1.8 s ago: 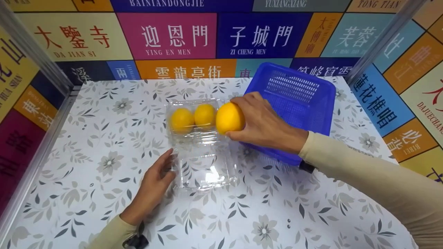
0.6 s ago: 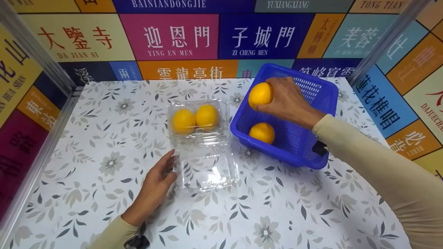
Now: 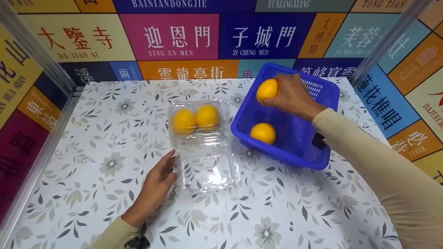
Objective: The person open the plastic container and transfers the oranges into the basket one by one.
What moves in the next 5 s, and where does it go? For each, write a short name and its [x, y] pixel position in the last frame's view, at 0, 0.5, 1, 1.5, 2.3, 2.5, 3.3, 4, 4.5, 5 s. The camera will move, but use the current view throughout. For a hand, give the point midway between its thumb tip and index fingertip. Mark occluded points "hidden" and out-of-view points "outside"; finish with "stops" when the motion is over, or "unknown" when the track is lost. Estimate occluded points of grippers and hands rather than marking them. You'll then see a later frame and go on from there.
orange: [269, 92] [269, 95] [268, 98] [269, 103] stops
right hand: [271, 90] [272, 92] [272, 96] [273, 100] [269, 89] [267, 86] [245, 96] [229, 116] [225, 138] [229, 154]

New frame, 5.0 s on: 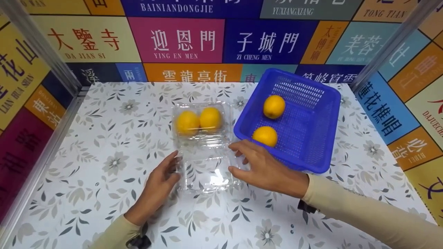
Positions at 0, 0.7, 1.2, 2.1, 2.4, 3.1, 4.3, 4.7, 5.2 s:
clear plastic clamshell container: [208, 156] [207, 155] [207, 155] [203, 155] [194, 155] [164, 157] [144, 154] [143, 149] [143, 149]
left hand: [183, 160] [183, 159] [183, 160] [180, 162] [171, 163] [144, 167] [117, 163] [111, 156] [110, 142]
right hand: [232, 156] [238, 158] [240, 157] [237, 158] [228, 158] [201, 156] [183, 153] [192, 152] [201, 150]

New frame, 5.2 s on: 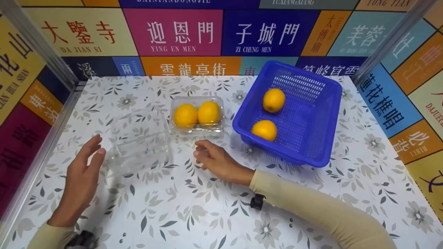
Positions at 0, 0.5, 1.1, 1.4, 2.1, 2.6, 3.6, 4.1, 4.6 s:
clear plastic clamshell container: [197, 116] [197, 116] [197, 116] [197, 116] [198, 116] [199, 116] [199, 117] [202, 119] [205, 126]
orange: [186, 116] [186, 116] [186, 116] [186, 116] [186, 116] [186, 116] [186, 116] [190, 116] [193, 124]
left hand: [107, 138] [132, 120] [171, 115] [180, 117] [199, 120] [199, 119] [200, 117] [204, 122] [207, 130]
right hand: [199, 145] [208, 143] [215, 136] [216, 135] [214, 133] [212, 133] [211, 129] [216, 131] [220, 140]

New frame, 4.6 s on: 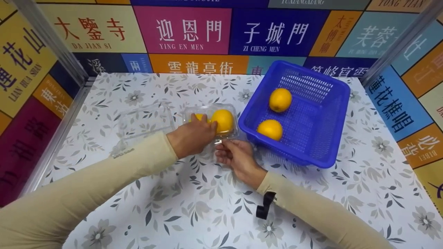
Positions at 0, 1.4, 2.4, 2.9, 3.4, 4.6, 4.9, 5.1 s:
clear plastic clamshell container: [211, 124] [221, 159] [220, 158] [220, 159] [219, 159] [211, 152] stops
orange: [199, 121] [207, 158] [199, 172] stops
left hand: [212, 128] [225, 162] [224, 158] [223, 157] [215, 164] [206, 114] [199, 107] [198, 107]
right hand: [225, 138] [237, 180] [233, 180] [233, 182] [233, 184] [232, 189] stops

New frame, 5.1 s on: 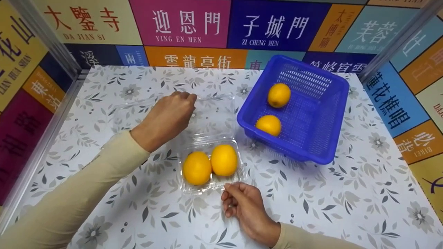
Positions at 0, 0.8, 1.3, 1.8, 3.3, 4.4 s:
left hand: [196, 102] [202, 102] [201, 117] [194, 136] [187, 158] [187, 160]

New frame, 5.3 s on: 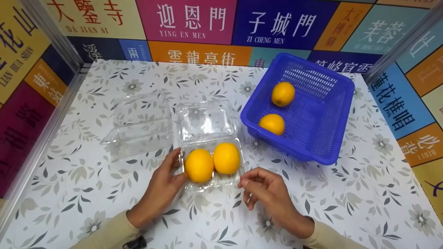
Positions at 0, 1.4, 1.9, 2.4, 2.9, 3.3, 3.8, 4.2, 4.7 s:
orange: [199, 165] [199, 165] [199, 165] [199, 164] [200, 164] [199, 164] [200, 162] [204, 160] [215, 159]
right hand: [245, 178] [214, 167] [207, 165] [202, 162] [201, 162] [201, 161] [201, 160] [206, 158] [216, 157]

